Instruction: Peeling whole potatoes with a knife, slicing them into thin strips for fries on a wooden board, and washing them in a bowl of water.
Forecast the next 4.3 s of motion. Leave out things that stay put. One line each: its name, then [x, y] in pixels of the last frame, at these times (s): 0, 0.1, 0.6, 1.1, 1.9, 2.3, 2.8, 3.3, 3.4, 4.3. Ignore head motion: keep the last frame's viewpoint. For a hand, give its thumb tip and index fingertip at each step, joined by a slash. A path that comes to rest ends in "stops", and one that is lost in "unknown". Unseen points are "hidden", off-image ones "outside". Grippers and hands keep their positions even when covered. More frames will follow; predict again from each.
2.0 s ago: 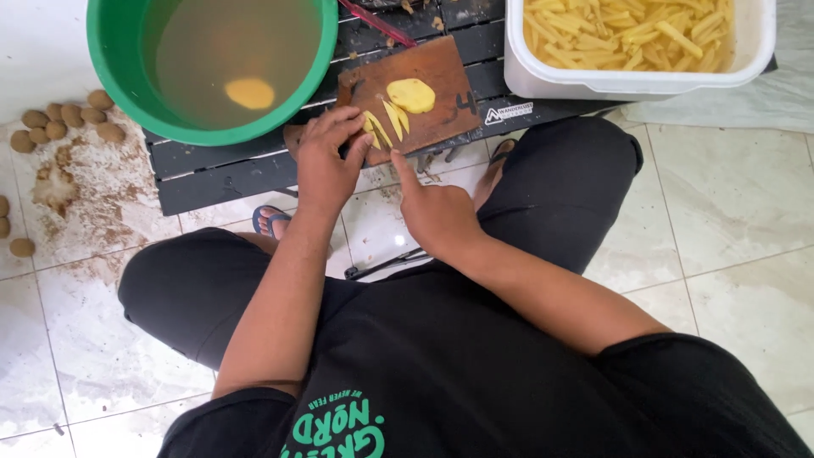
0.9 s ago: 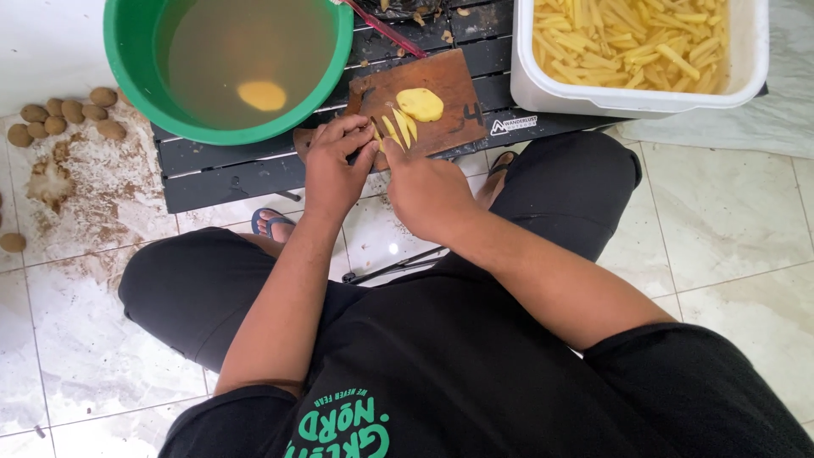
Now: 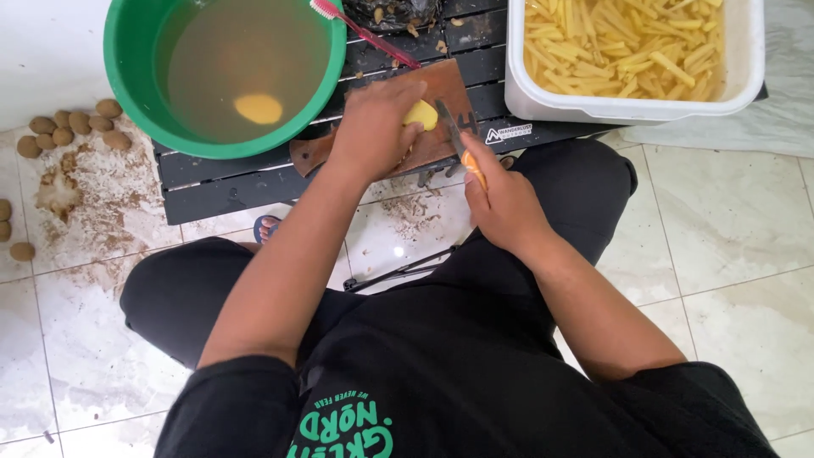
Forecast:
orange-handled knife: [459, 144] [461, 146] [381, 173] [429, 149] [390, 133] [385, 130] [398, 165] [393, 143] [384, 135] [382, 159]
bunch of potato strips: [398, 153] [399, 155] [391, 139] [427, 122] stops
thick oval potato slice: [421, 116] [424, 117] [373, 100] [374, 140] stops
left hand: [417, 128]/[423, 87] [416, 127]/[433, 91] [364, 111]/[367, 81] [368, 143]/[361, 115] [378, 162]/[372, 123] [377, 162]/[372, 123] [379, 161]/[373, 122] [376, 159]/[365, 122] [376, 162]/[366, 125] [376, 155]/[366, 124]
right hand: [469, 175]/[461, 136] [472, 179]/[465, 136] [407, 213]/[389, 173] [442, 185]/[433, 147] [395, 167]/[399, 142] [389, 158]/[399, 153] [418, 222]/[404, 170] [405, 183]/[400, 139] [396, 175]/[391, 134] [400, 214]/[389, 165]

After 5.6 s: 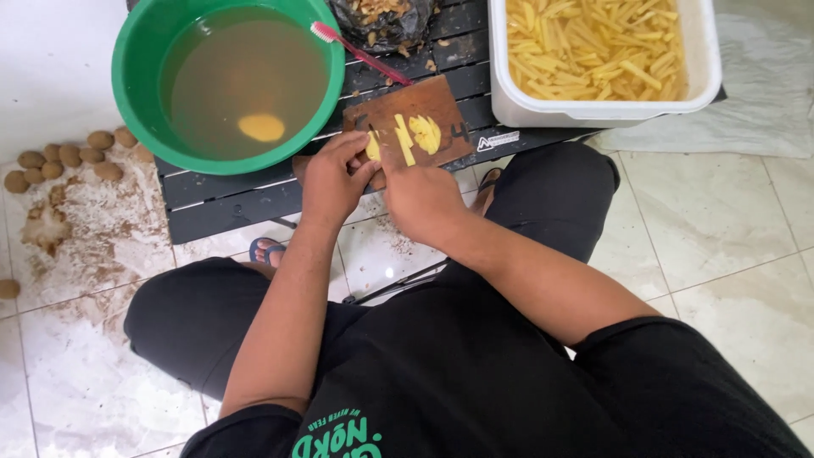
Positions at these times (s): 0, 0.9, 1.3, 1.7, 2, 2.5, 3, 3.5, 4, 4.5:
orange-handled knife: [382, 144] [401, 164] [382, 156] [376, 145] [379, 162] [429, 194] [479, 154] [491, 148] [483, 132] [669, 51]
wooden cutting board: [403, 135] [403, 135] [403, 135] [403, 135] [403, 135] [403, 135] [400, 149] [399, 161] [440, 83] [507, 65]
bunch of potato strips: [426, 134] [426, 134] [426, 134] [426, 134] [426, 134] [426, 134] [427, 143] [424, 147] [478, 67] hidden
thick oval potato slice: [379, 145] [385, 146] [391, 143] [393, 141] [393, 142] [407, 142] [408, 154] [407, 162] [454, 92] hidden
left hand: [376, 164]/[367, 137] [372, 162]/[369, 139] [370, 161]/[367, 140] [370, 161]/[369, 141] [368, 159]/[367, 141] [392, 156]/[388, 140] [351, 206]/[339, 162] [364, 230]/[340, 204] [394, 188]/[360, 148] [447, 158]/[429, 127]
right hand: [385, 189]/[392, 176] [420, 216]/[410, 169] [400, 202]/[392, 160] [390, 188]/[385, 153] [401, 213]/[385, 170] [452, 223]/[429, 181] [491, 180]/[482, 150] [516, 168]/[496, 146] [521, 160]/[501, 140] [683, 82]/[679, 50]

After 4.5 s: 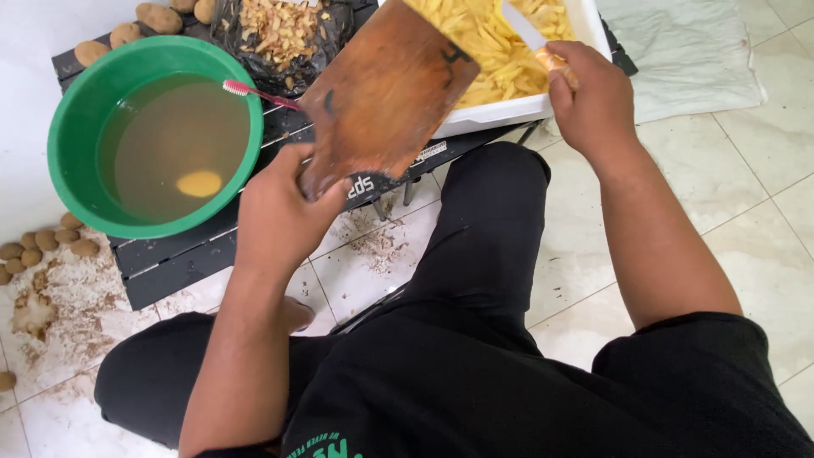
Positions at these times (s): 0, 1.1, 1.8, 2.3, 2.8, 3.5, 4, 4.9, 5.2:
orange-handled knife: [539, 48] [533, 18] [362, 155] [368, 167] [370, 166] [364, 168] [367, 186] [378, 176] [362, 176]
wooden cutting board: [384, 92] [338, 165] stops
peeled potato: [198, 183] [198, 183] [198, 183] [210, 174] [193, 159] [157, 161] [319, 166] [333, 169] [333, 169]
left hand: [344, 187]/[324, 161] [287, 220]/[273, 189] [186, 195]/[183, 172] [204, 183]/[199, 178] [191, 168]/[188, 150] [150, 164]/[156, 167] [305, 177]/[302, 161] [331, 180]/[343, 166] [331, 180]/[344, 167]
right hand: [558, 74]/[549, 46] [571, 19]/[557, 13] [394, 164]/[381, 155] [397, 166]/[383, 159] [399, 168]/[385, 161] [391, 172]/[380, 163] [383, 197]/[380, 186] [399, 189]/[384, 172] [394, 193]/[380, 179]

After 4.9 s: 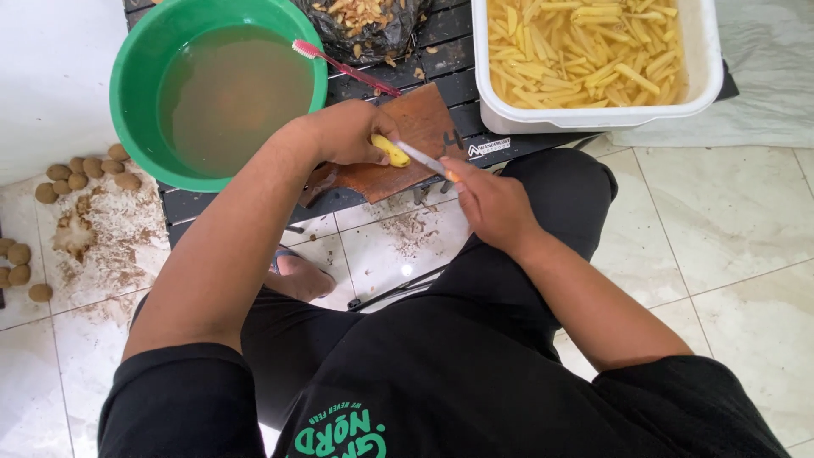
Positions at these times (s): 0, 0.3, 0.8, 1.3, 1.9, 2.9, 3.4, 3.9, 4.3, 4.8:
orange-handled knife: [436, 167] [419, 163] [415, 163] [401, 156] [409, 161] [413, 165] [440, 145] [416, 162] [415, 163] [408, 161]
left hand: [386, 162]/[400, 149] [385, 162]/[400, 150] [385, 161]/[400, 150] [382, 159]/[396, 150] [384, 161]/[398, 148] [380, 163]/[382, 136] [376, 157]/[385, 147] [376, 163]/[390, 152] stops
right hand: [455, 184]/[443, 163] [449, 187]/[437, 170] [444, 189]/[415, 165] [429, 178]/[411, 162] [431, 184]/[426, 175] [433, 185]/[424, 164] [468, 166]/[449, 143] [449, 176]/[425, 162] [451, 180]/[420, 164] [441, 177]/[422, 164]

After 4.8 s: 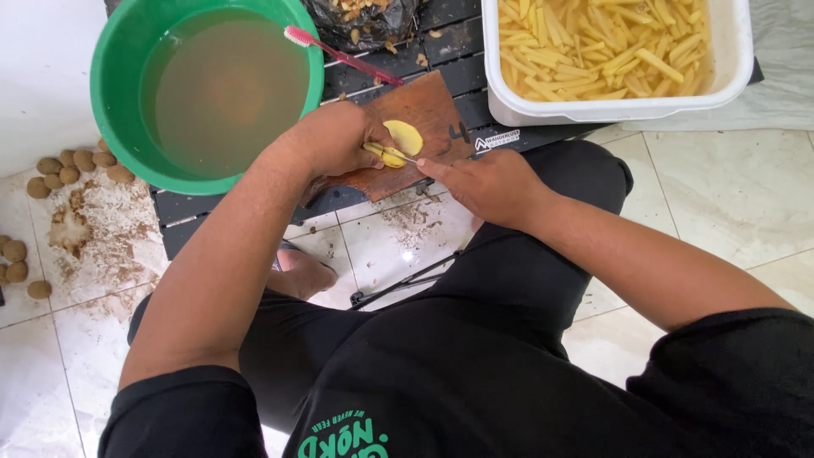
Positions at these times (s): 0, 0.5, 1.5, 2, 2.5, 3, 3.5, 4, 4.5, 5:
orange-handled knife: [413, 162] [407, 163] [417, 168] [417, 158] [414, 167] [407, 189] [394, 180] [380, 177] [373, 177] [382, 179]
peeled potato: [385, 155] [385, 154] [385, 150] [380, 161] [365, 158] [367, 165] stops
left hand: [379, 163]/[394, 152] [378, 165]/[391, 152] [381, 170]/[381, 143] [374, 180]/[375, 160] [373, 172]/[367, 154] [367, 188]/[356, 162] [372, 190]/[366, 185] [367, 180]/[354, 157] stops
right hand: [449, 178]/[428, 165] [437, 179]/[413, 161] [432, 183]/[424, 165] [436, 179]/[425, 153] [433, 188]/[423, 165] [430, 218]/[414, 186] [414, 214]/[399, 182] [401, 216]/[390, 182] [392, 217]/[378, 180] [399, 219]/[389, 182]

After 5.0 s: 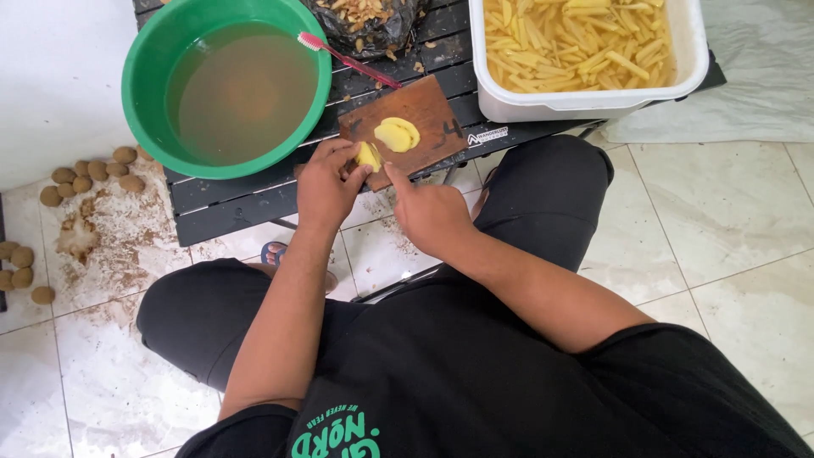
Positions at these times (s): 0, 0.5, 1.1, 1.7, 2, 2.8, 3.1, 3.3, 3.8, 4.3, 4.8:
orange-handled knife: [385, 165] [370, 148] [385, 172] [363, 152] [372, 176] [361, 157] [356, 156] [361, 172] [397, 184] [444, 157] [385, 186]
peeled potato: [368, 156] [367, 158] [368, 158] [366, 155] [371, 157] [369, 153] [372, 152] [374, 155] [373, 154] [388, 163] [375, 154]
flat potato slice: [392, 136] [392, 136] [392, 136] [392, 136] [392, 136] [392, 136] [392, 136] [392, 136] [392, 136] [395, 139] [338, 160]
left hand: [369, 169]/[358, 147] [361, 169]/[360, 148] [362, 170]/[356, 152] [359, 166]/[356, 155] [359, 168]/[356, 156] [355, 165]/[353, 154] [352, 164]/[354, 153] [353, 163]/[354, 154] [363, 164]/[361, 157] [395, 147]/[382, 119] [339, 172]/[330, 146]
right hand: [400, 202]/[392, 169] [377, 178]/[381, 159] [405, 209]/[395, 174] [373, 187]/[377, 172] [391, 223]/[379, 184] [372, 191]/[373, 173] [364, 197]/[369, 177] [375, 215]/[367, 174] [412, 212]/[398, 180] [454, 182]/[444, 145] [399, 207]/[383, 179]

